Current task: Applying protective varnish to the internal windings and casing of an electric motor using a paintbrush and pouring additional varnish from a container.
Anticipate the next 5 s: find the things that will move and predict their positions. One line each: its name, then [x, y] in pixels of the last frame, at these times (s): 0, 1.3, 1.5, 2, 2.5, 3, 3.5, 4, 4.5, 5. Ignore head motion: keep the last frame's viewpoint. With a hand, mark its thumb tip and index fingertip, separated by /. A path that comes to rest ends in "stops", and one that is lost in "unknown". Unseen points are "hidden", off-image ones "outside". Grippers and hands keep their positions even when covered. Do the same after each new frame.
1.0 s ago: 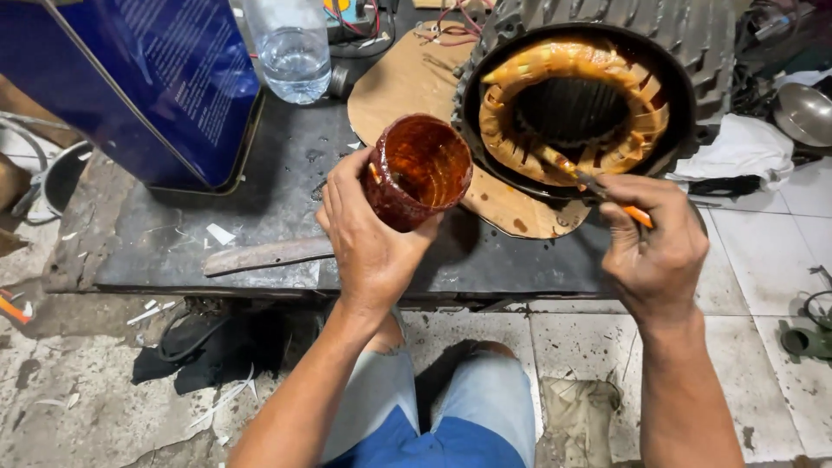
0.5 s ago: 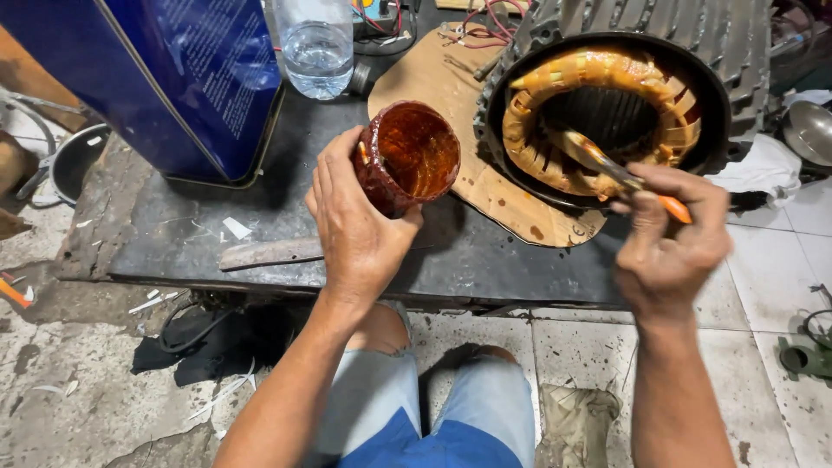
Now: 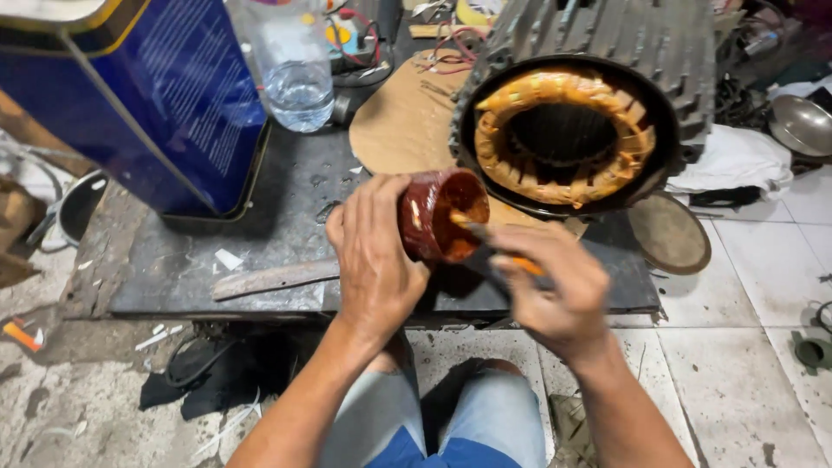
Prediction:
reddish-brown varnish cup: [442, 216] [436, 203] [441, 210] [432, 204] [447, 201] [461, 170] [410, 174] [459, 199] [482, 221] [418, 199]
orange-handled paintbrush: [497, 244] [588, 178] [622, 207] [534, 255] [516, 212] [657, 114] [679, 223] [647, 292] [529, 234] [604, 198]
left hand: [414, 253]/[409, 178] [437, 235]/[397, 167] [449, 229]/[403, 171] [420, 225]/[392, 169] [440, 237]/[412, 169] [461, 206]/[417, 148] [440, 207]/[369, 156] [458, 229]/[420, 172] [470, 253]/[444, 184] [437, 232]/[375, 178]
right hand: [489, 257]/[492, 247] [601, 187]/[610, 178] [665, 227]/[688, 219] [565, 288]/[580, 270] [560, 187]/[550, 187] [716, 120]/[730, 110] [679, 265]/[701, 258] [693, 346]/[707, 329] [546, 224]/[536, 219] [640, 188]/[640, 189]

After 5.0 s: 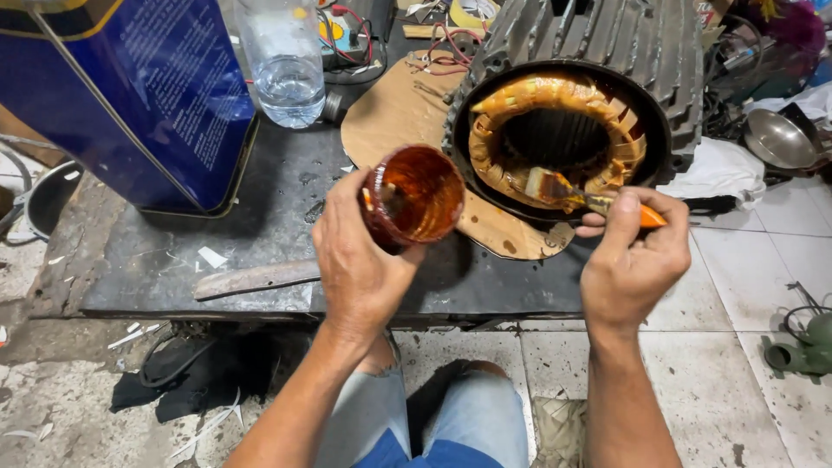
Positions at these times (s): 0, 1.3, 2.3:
reddish-brown varnish cup: [412, 198] [288, 150] [292, 141]
orange-handled paintbrush: [595, 202] [601, 206] [677, 276]
left hand: [429, 232]/[368, 175] [323, 192]/[223, 120] [308, 249]/[200, 191]
right hand: [631, 193]/[631, 193] [628, 207]/[639, 202] [714, 295]/[734, 312]

